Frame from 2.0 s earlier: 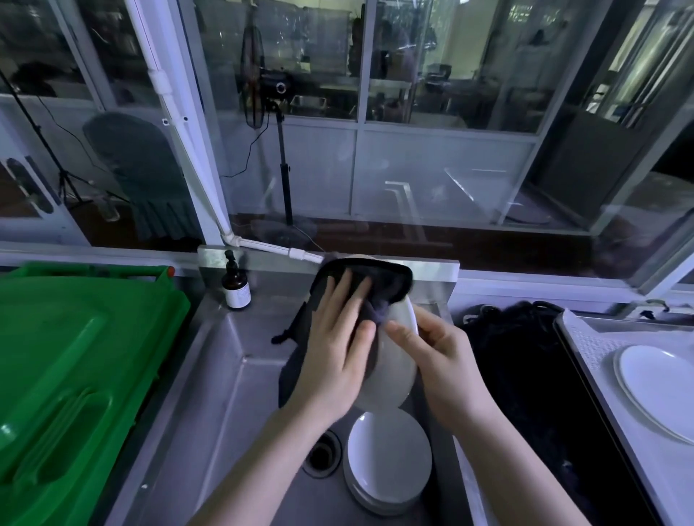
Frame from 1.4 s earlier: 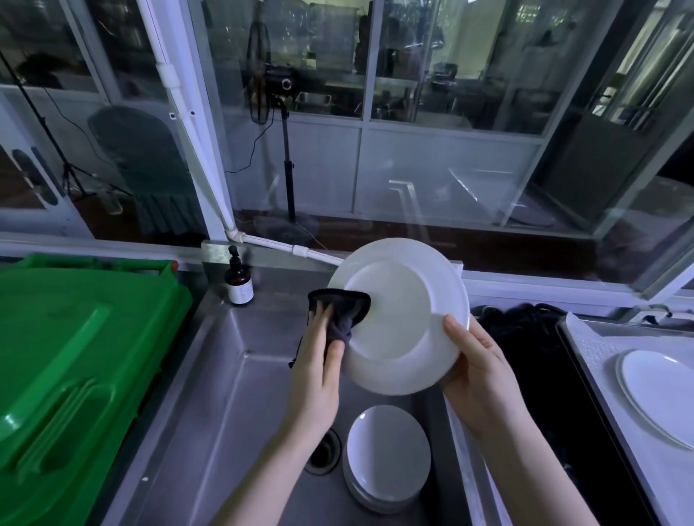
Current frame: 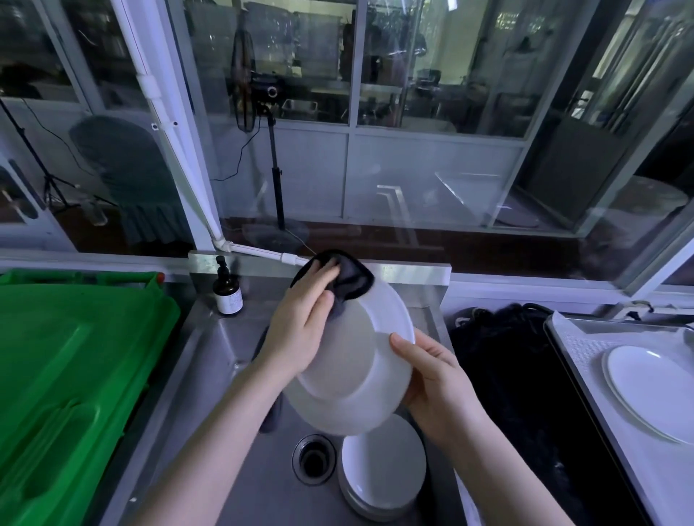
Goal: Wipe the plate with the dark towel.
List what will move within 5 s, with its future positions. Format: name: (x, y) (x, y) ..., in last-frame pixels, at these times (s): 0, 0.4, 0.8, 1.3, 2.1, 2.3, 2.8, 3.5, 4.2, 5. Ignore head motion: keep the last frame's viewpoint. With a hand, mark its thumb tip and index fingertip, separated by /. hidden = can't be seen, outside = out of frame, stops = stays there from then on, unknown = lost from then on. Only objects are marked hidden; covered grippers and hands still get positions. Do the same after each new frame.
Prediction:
dark towel with yellow side: (334, 284) (335, 321) (328, 360) (348, 352) (354, 330) (319, 392) (393, 377) (374, 430) (442, 445) (558, 442)
white round plate: (347, 347) (355, 362) (377, 342) (385, 336) (374, 349) (374, 359) (404, 312) (429, 336) (497, 368) (625, 385)
left hand: (325, 289)/(336, 265) (370, 361)/(377, 320) (366, 395)/(369, 355) (363, 383)/(365, 343) (397, 344)/(402, 304) (374, 302)/(367, 275) (420, 399)/(384, 350) (383, 316)/(392, 344) (442, 373)/(442, 383) (576, 374)/(576, 366)
right hand: (392, 335)/(374, 329) (400, 336)/(379, 329) (423, 326)/(401, 320) (434, 323)/(412, 314) (423, 332)/(400, 328) (425, 344)/(404, 338) (467, 310)/(440, 291) (470, 364)/(456, 359) (526, 431)/(509, 405) outside

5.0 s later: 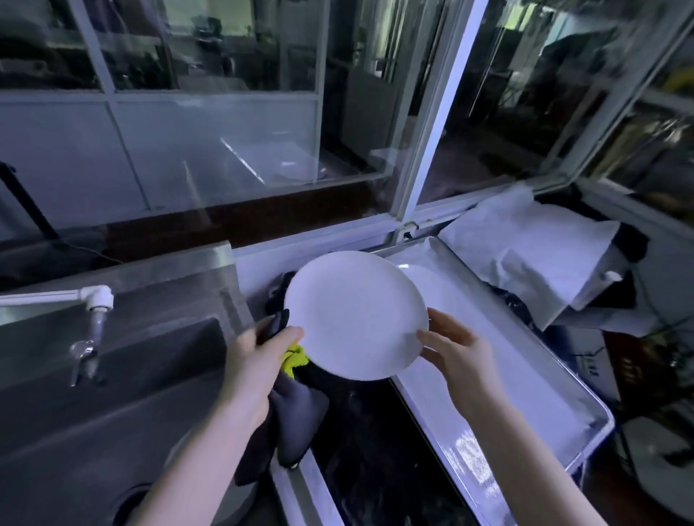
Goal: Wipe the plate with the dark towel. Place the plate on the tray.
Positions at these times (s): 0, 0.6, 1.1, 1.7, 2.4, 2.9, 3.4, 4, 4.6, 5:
dark towel with yellow side: (287, 403) (402, 346) (395, 352) (397, 347) (386, 334) (253, 395) outside outside outside outside
white round plate: (356, 314) (429, 292) (417, 297) (411, 301) (413, 291) stops
white round plate: (222, 477) (222, 477) (222, 477) (222, 477) (222, 477) (222, 477) (222, 477) (209, 466) (207, 469) (185, 459)
left hand: (299, 327)/(295, 321) (407, 302)/(400, 288) (397, 309)/(392, 293) (395, 313)/(407, 295) (364, 280)/(373, 289) (240, 372)/(228, 364) (75, 521)/(61, 523) outside (145, 514)/(129, 476) (122, 513)/(86, 509)
right hand: (420, 339)/(415, 313) (478, 302)/(480, 282) (459, 305)/(464, 286) (449, 305)/(449, 294) (390, 321)/(381, 308) (246, 368)/(255, 381) (186, 443)/(189, 449) (230, 476)/(245, 465) (239, 474)/(252, 460) (219, 466)/(226, 446)

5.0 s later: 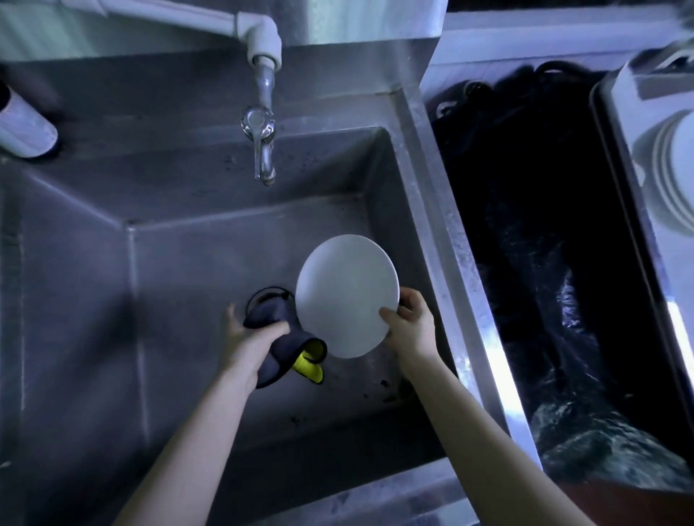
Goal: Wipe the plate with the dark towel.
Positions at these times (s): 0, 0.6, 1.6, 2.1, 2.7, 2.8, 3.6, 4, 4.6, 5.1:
dark towel with yellow side: (286, 342) (115, 324) outside outside (41, 349) (42, 451) (75, 379) (90, 367) outside outside
white round plate: (347, 295) (287, 302) outside outside (28, 204) (71, 180) (103, 283) (112, 318) (56, 427) (156, 459)
left hand: (285, 324)/(245, 305) (180, 356)/(130, 288) outside/(50, 352) outside outside (19, 362)/outside (11, 312)/outside (71, 216)/outside (26, 220)/outside (73, 493)/outside
right hand: (383, 314)/(389, 294) (357, 340)/(352, 276) (87, 359)/(5, 278) (29, 349)/outside (206, 347)/(138, 121) (247, 312)/(191, 98) (275, 428)/(201, 226) (270, 428)/(191, 245) (254, 494)/(131, 321) (290, 379)/(134, 343)

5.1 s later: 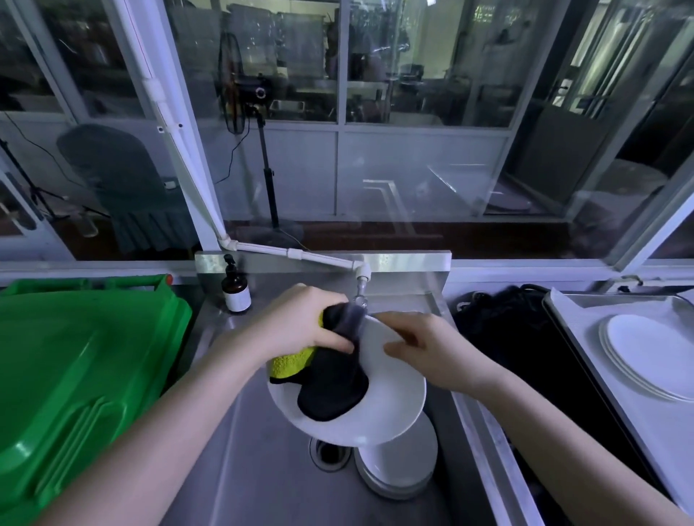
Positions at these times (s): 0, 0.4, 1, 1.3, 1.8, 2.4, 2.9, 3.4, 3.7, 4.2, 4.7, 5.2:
dark towel with yellow side: (325, 369) (326, 370) (321, 363) (321, 364) (341, 395) (325, 389) (317, 358) (325, 363) (321, 361) (327, 363) (326, 373) (312, 351)
white round plate: (349, 380) (358, 358) (353, 353) (353, 356) (366, 411) (370, 400) (342, 336) (358, 364) (345, 331) (358, 338) (368, 376) (334, 315)
left hand: (358, 351)/(335, 324) (315, 333)/(305, 330) (306, 326)/(300, 324) (305, 324)/(298, 328) (349, 353)/(344, 338) (350, 359)/(341, 344) (288, 320)/(286, 325) (318, 311)/(313, 303) (293, 324)/(292, 327) (310, 317)/(309, 317) (343, 335)/(332, 318) (284, 313)/(283, 310)
right hand: (394, 345)/(366, 331) (413, 342)/(397, 309) (400, 329)/(380, 301) (404, 356)/(399, 327) (356, 342)/(377, 349) (366, 327)/(382, 341) (403, 304)/(401, 319) (381, 288)/(415, 313) (396, 296)/(397, 312) (399, 283)/(411, 321) (364, 312)/(406, 322) (393, 291)/(395, 308)

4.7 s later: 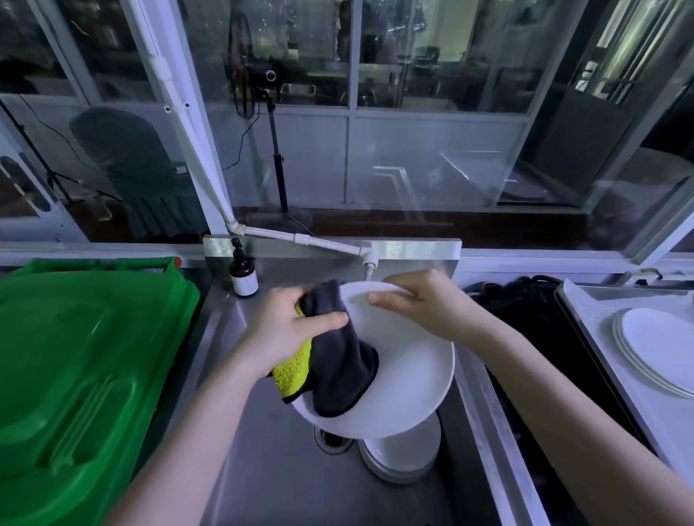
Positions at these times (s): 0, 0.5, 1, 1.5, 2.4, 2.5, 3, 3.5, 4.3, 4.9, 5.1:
dark towel with yellow side: (329, 356) (315, 334) (316, 340) (319, 352) (298, 333) (297, 335) (242, 305) (340, 297) (352, 291) (353, 296) (327, 311)
white round plate: (371, 360) (338, 299) (352, 331) (365, 352) (327, 302) (332, 305) (355, 307) (363, 300) (367, 302) (376, 319) (381, 313)
left hand: (346, 318)/(336, 302) (288, 296)/(287, 292) (302, 292)/(296, 285) (330, 311)/(324, 299) (278, 294)/(280, 295) (282, 295)/(288, 297) (209, 276)/(225, 281) (342, 301)/(341, 252) (371, 291)/(351, 239) (369, 292)/(355, 245) (334, 280)/(331, 277)
right hand: (369, 296)/(411, 307) (398, 275)/(400, 293) (385, 262)/(404, 295) (364, 288)/(388, 300) (375, 340)/(359, 318) (378, 324)/(354, 319) (382, 321)/(388, 329) (378, 301)/(385, 319) (376, 304)/(384, 322) (383, 317)/(383, 324) (407, 313)/(401, 312)

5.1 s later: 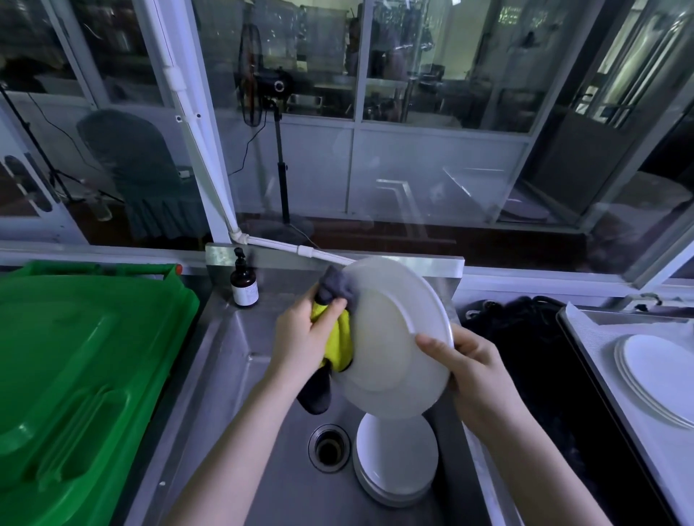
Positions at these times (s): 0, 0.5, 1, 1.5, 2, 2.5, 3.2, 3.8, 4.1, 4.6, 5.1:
dark towel with yellow side: (332, 331) (323, 338) (334, 356) (318, 352) (334, 339) (339, 344) (315, 330) (366, 422) (375, 430) (419, 425) (446, 403)
white round plate: (388, 337) (375, 320) (386, 289) (349, 312) (361, 316) (364, 322) (353, 345) (404, 335) (453, 341) (511, 390) (524, 374)
left hand: (340, 300)/(338, 296) (325, 316)/(323, 311) (342, 353)/(317, 312) (387, 358)/(390, 316) (374, 340)/(372, 315) (359, 352)/(358, 323) (371, 317)/(365, 283) (366, 388)/(364, 391) (358, 376)/(357, 382) (460, 399)/(435, 383) (460, 369)/(451, 363)
right hand: (415, 339)/(408, 337) (413, 319)/(399, 316) (428, 290)/(415, 279) (396, 315)/(385, 312) (395, 318)/(381, 311) (401, 324)/(385, 316) (387, 342)/(372, 332) (441, 339)/(428, 324) (473, 359)/(467, 356) (544, 432)/(510, 422) (609, 438)/(629, 394)

